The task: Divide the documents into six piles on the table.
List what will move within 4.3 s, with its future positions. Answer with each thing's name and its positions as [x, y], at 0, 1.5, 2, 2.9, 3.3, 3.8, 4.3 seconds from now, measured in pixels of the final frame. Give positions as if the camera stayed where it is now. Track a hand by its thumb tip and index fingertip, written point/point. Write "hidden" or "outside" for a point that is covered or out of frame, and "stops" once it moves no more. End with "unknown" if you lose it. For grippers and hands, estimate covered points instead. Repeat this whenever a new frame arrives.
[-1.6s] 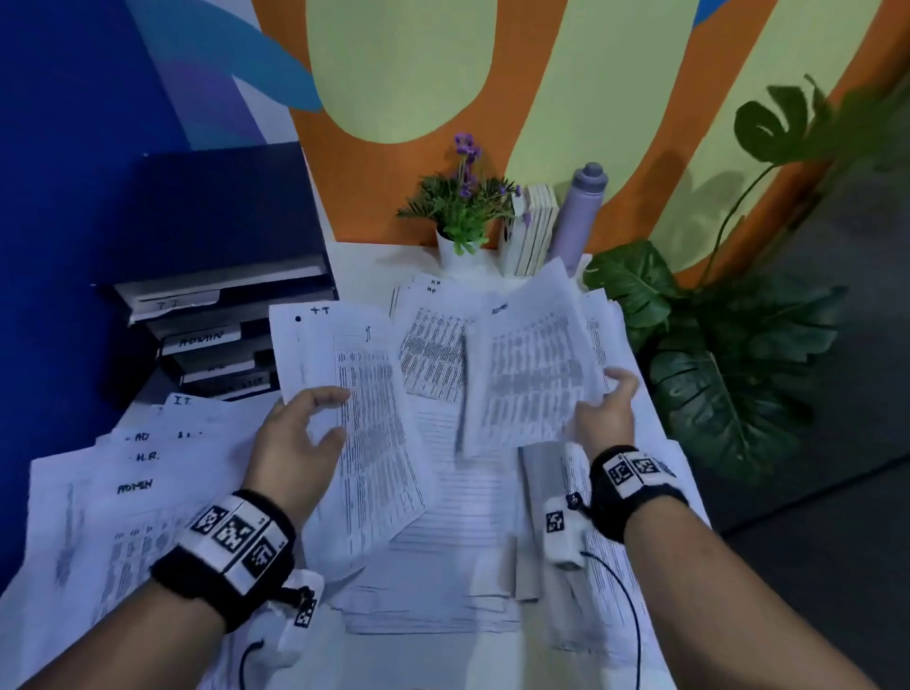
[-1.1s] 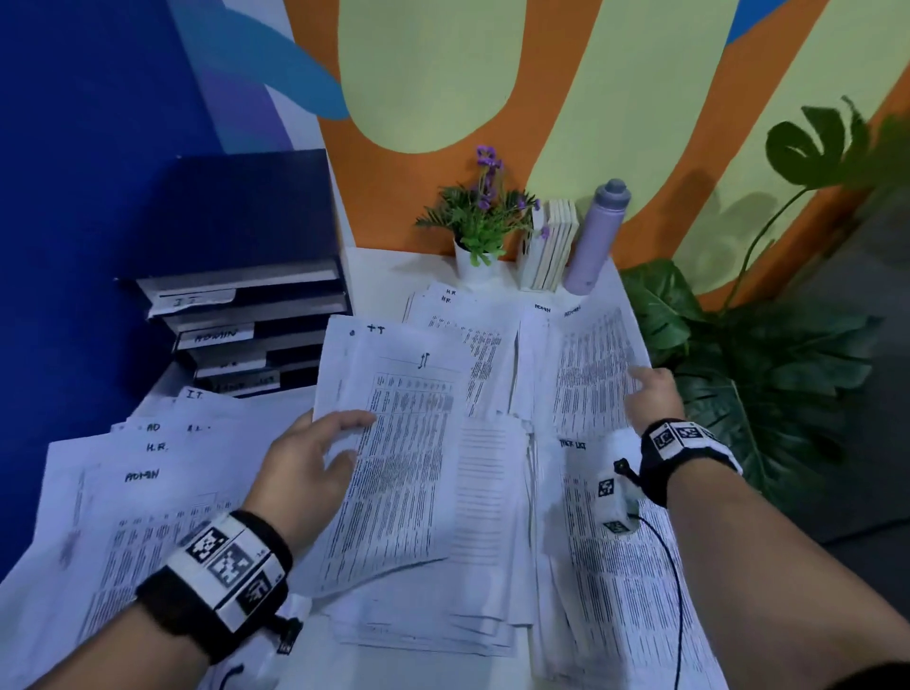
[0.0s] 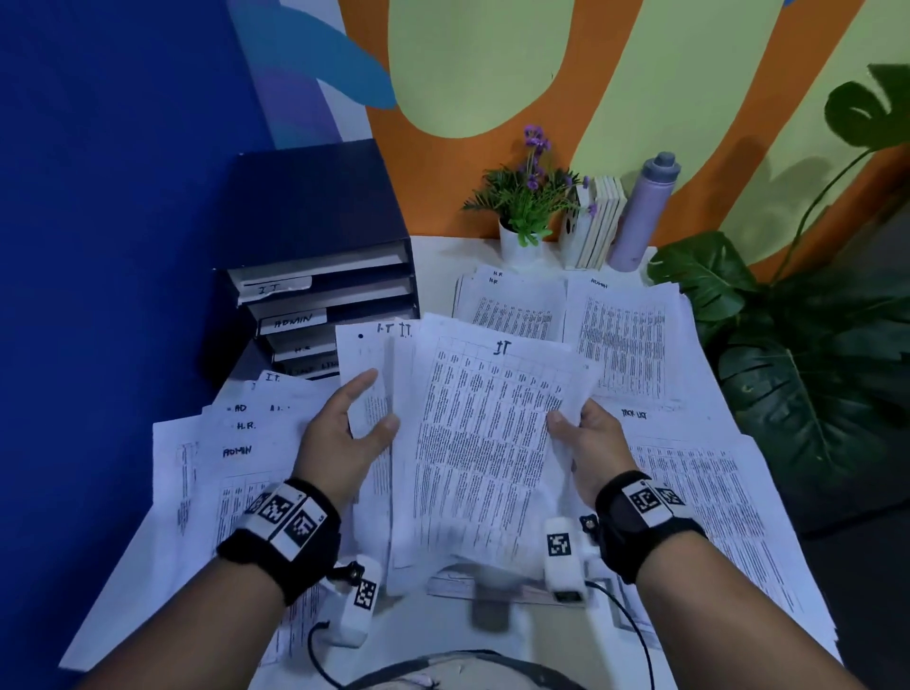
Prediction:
bunch of table sheets labeled IT: [476, 444] [494, 474] [484, 468] stops
printed table sheet labeled ADMIN: [253, 501] [253, 501] [253, 501] [287, 555] [292, 482] [356, 541] [374, 549]
bunch of table sheets labeled H.R.: hidden [310, 424] [310, 424] [351, 435] [320, 365] [332, 469] [331, 490]
left hand: [390, 414]/[375, 368] [332, 488]/[314, 456] [305, 548]/[278, 490] [265, 518]/[265, 471] [268, 466]/[264, 442] [297, 512]/[274, 471] [316, 518]/[289, 498]
right hand: [547, 418]/[543, 401] [567, 445]/[588, 409] [490, 498]/[480, 459] [396, 491]/[406, 499] [412, 426]/[408, 419] [444, 475]/[445, 467] [460, 492]/[461, 480]

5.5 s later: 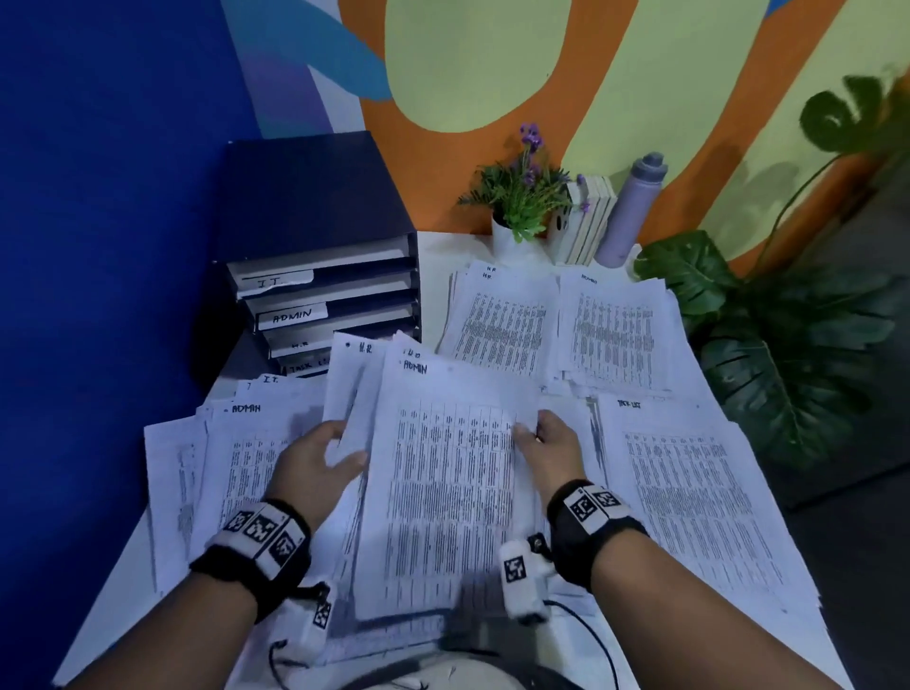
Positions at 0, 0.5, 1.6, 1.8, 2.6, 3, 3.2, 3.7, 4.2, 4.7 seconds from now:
printed table sheet labeled ADMIN: [448, 487] [519, 450] [628, 338] [631, 339] [636, 349] stops
bunch of table sheets labeled H.R.: [358, 413] [419, 402] [467, 410] [476, 414] [465, 442] [456, 450] [463, 451] [459, 459] [442, 494] [387, 413]
left hand: [364, 451]/[357, 432] [431, 404]/[457, 383] [456, 427]/[465, 379] [449, 437]/[472, 384] [398, 428]/[383, 413] [377, 436]/[375, 441] [370, 434]/[370, 437] [369, 434]/[372, 412] [390, 444]/[358, 405] [345, 424]/[312, 392]
right hand: [514, 424]/[518, 437] [599, 399]/[607, 383] [680, 373]/[666, 361] [690, 369]/[689, 357] [531, 422]/[530, 402] [539, 433]/[555, 438] [549, 432]/[544, 417] [542, 426]/[547, 416] [498, 430]/[505, 415] [457, 423]/[470, 375]

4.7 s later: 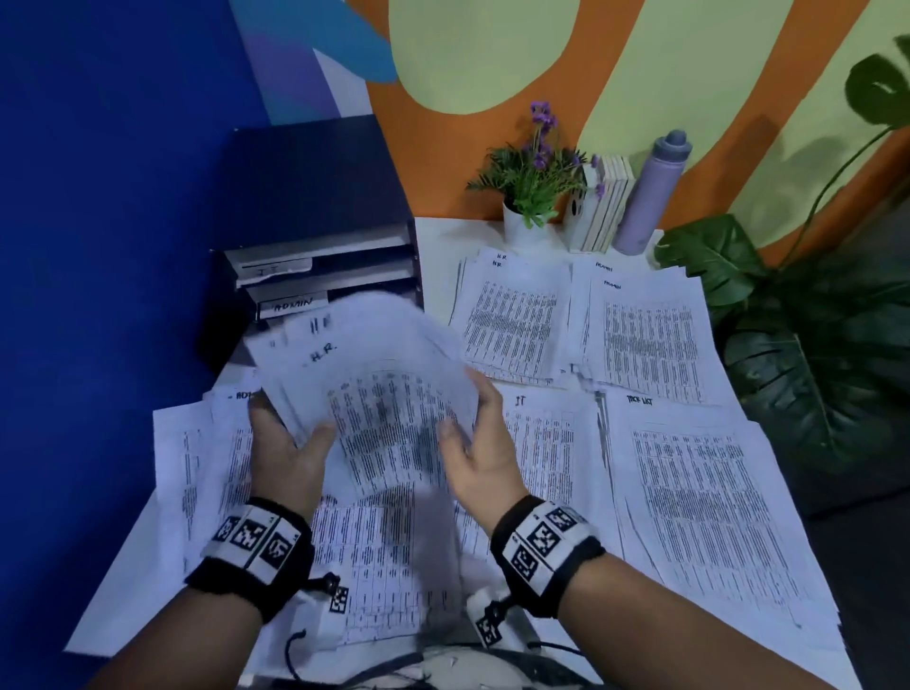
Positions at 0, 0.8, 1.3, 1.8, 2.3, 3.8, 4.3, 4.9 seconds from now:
bunch of table sheets labeled H.R.: [377, 405] [531, 354] [505, 309] stops
bunch of table sheets labeled Admin: [377, 548] [377, 548] [377, 548] [307, 476] [299, 489] [380, 485] [368, 475] [367, 481]
left hand: [329, 416]/[296, 383] [339, 450]/[324, 433] [318, 490]/[295, 465] [321, 501]/[317, 500] [329, 503]/[326, 502] [361, 511]/[331, 479] [333, 488]/[330, 471] [332, 491]/[325, 507]
right hand: [441, 418]/[454, 369] [581, 418]/[584, 412] [540, 368]/[548, 356] [441, 478]/[450, 466] [460, 475]/[461, 467] [494, 480]/[494, 476] [495, 483]/[502, 468] [492, 490]/[500, 479]

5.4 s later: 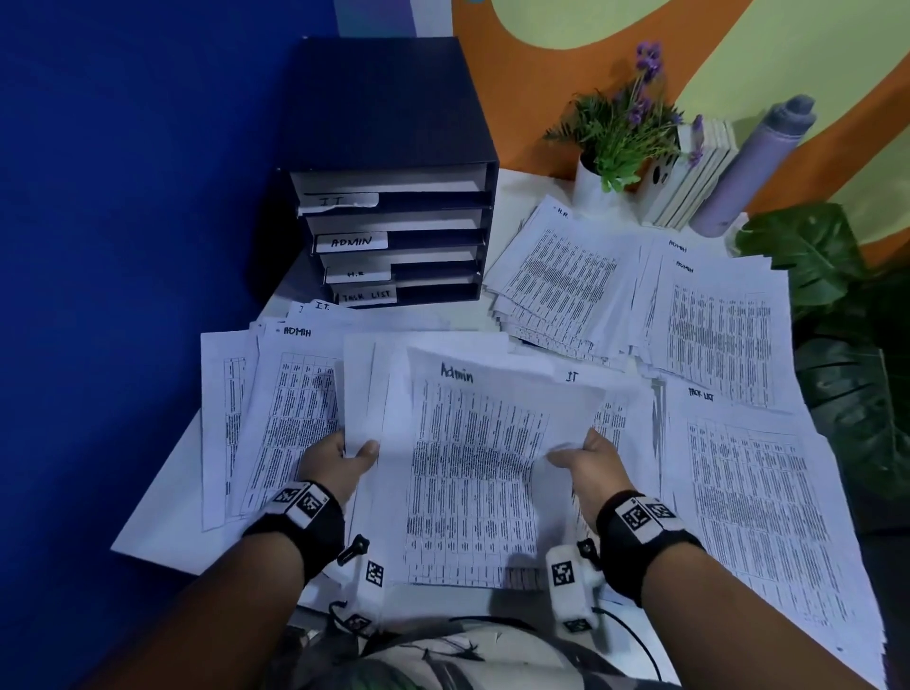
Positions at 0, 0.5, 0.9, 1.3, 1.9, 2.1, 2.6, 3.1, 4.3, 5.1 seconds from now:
bunch of table sheets labeled Admin: [476, 467] [476, 473] [477, 480] [477, 487] [465, 436] [474, 381] [534, 308] [753, 309] [679, 322] [679, 322]
printed table sheet labeled ADMIN: [296, 415] [296, 415] [296, 415] [296, 415] [296, 415] [296, 415] [296, 415] [296, 415] [404, 458] [410, 472]
left hand: [376, 441]/[372, 444] [377, 455]/[375, 432] [399, 486]/[421, 425] [366, 456]/[360, 445] [374, 396]/[378, 412] [417, 370]/[404, 348] [473, 331]/[448, 329] [425, 418]/[421, 396] [347, 447]/[336, 408] [326, 429]/[320, 405]
right hand: [551, 466]/[555, 448] [553, 465]/[560, 442] [534, 452]/[540, 428] [546, 465]/[561, 440] [541, 417]/[546, 393] [541, 363]/[576, 318] [570, 395]/[566, 394] [753, 375]/[762, 376] [454, 424]/[462, 429] [466, 440]/[468, 436]

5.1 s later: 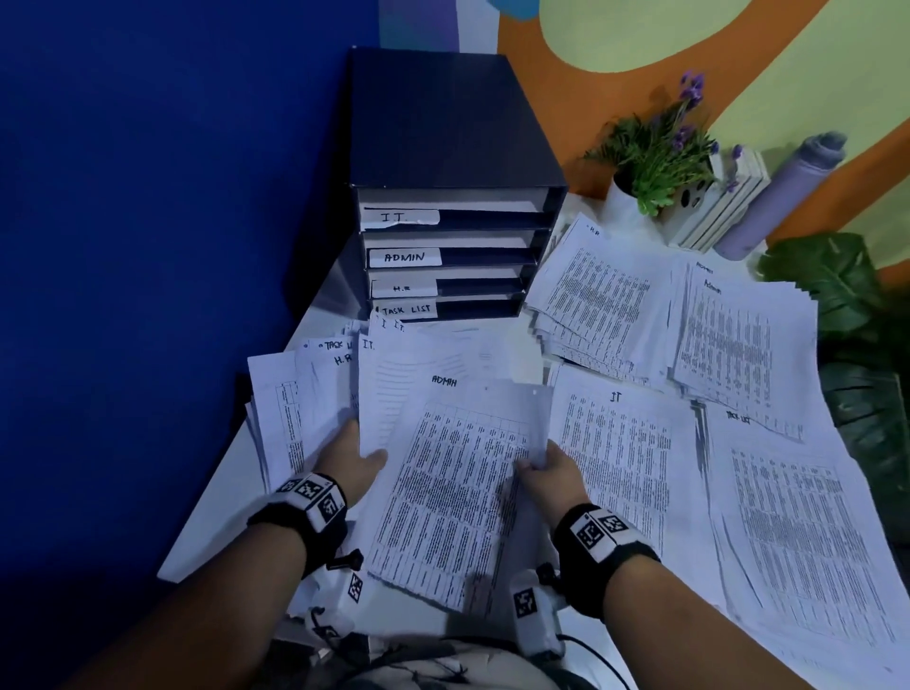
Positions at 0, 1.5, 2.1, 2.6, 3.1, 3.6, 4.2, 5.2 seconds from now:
printed table sheet labeled ADMIN: [455, 491] [750, 339] [730, 339] stops
bunch of text sheets labeled I.T.: [405, 377] [582, 383] [584, 404] [550, 394] [533, 407] [539, 415] [510, 348] [591, 466]
left hand: [383, 449]/[371, 423] [547, 406]/[540, 385] [522, 401]/[526, 405] [450, 391]/[453, 396] [450, 415]/[439, 408] [448, 405]/[446, 406] [482, 359]/[463, 346] [462, 463]/[418, 404]
right hand: [521, 461]/[522, 456] [822, 393]/[819, 370] [674, 407]/[669, 418] [655, 409]/[661, 422] [628, 416]/[625, 400] [641, 419]/[639, 402] [626, 385]/[702, 320] [667, 469]/[696, 414]

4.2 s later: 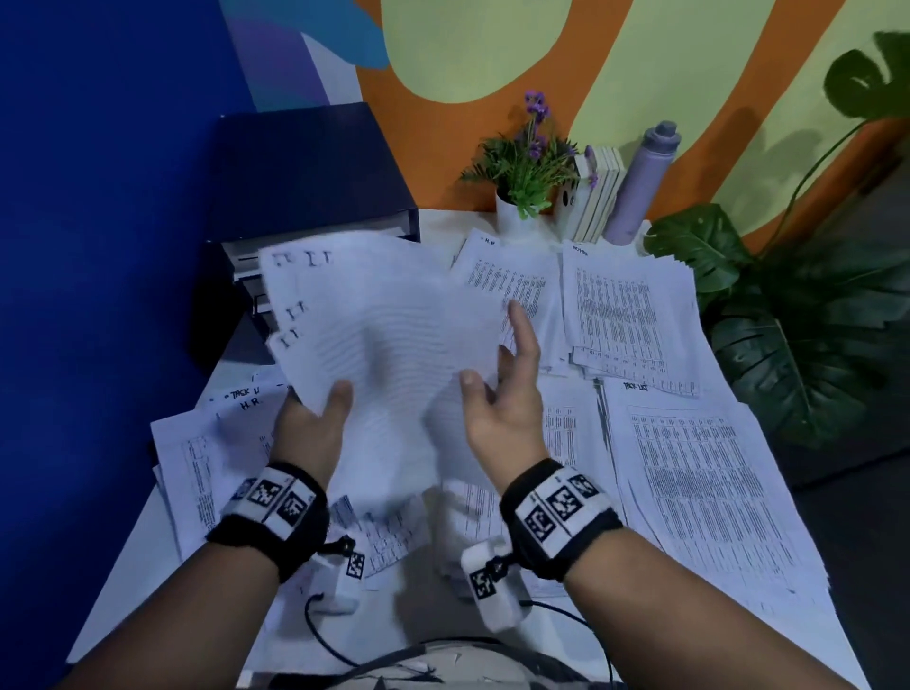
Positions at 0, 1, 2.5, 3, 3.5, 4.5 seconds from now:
bunch of text sheets labeled I.T.: [387, 363] [514, 461] [569, 408] stops
small bunch of sheets labeled H.R.: [263, 434] [263, 434] [403, 432] [480, 421] [518, 431] [479, 356]
table sheet labeled TASK LIST: [249, 393] [249, 393] [276, 367] [358, 340] [419, 335] [365, 323]
left hand: [346, 377]/[333, 370] [370, 482]/[323, 434] [320, 440]/[304, 434] [387, 417]/[373, 409] [430, 398]/[430, 398] [421, 369]/[409, 360]
right hand: [466, 375]/[507, 306] [566, 447]/[584, 391] [454, 419]/[453, 419] [541, 426]/[542, 425] [580, 421]/[572, 412] [562, 403]/[552, 403]

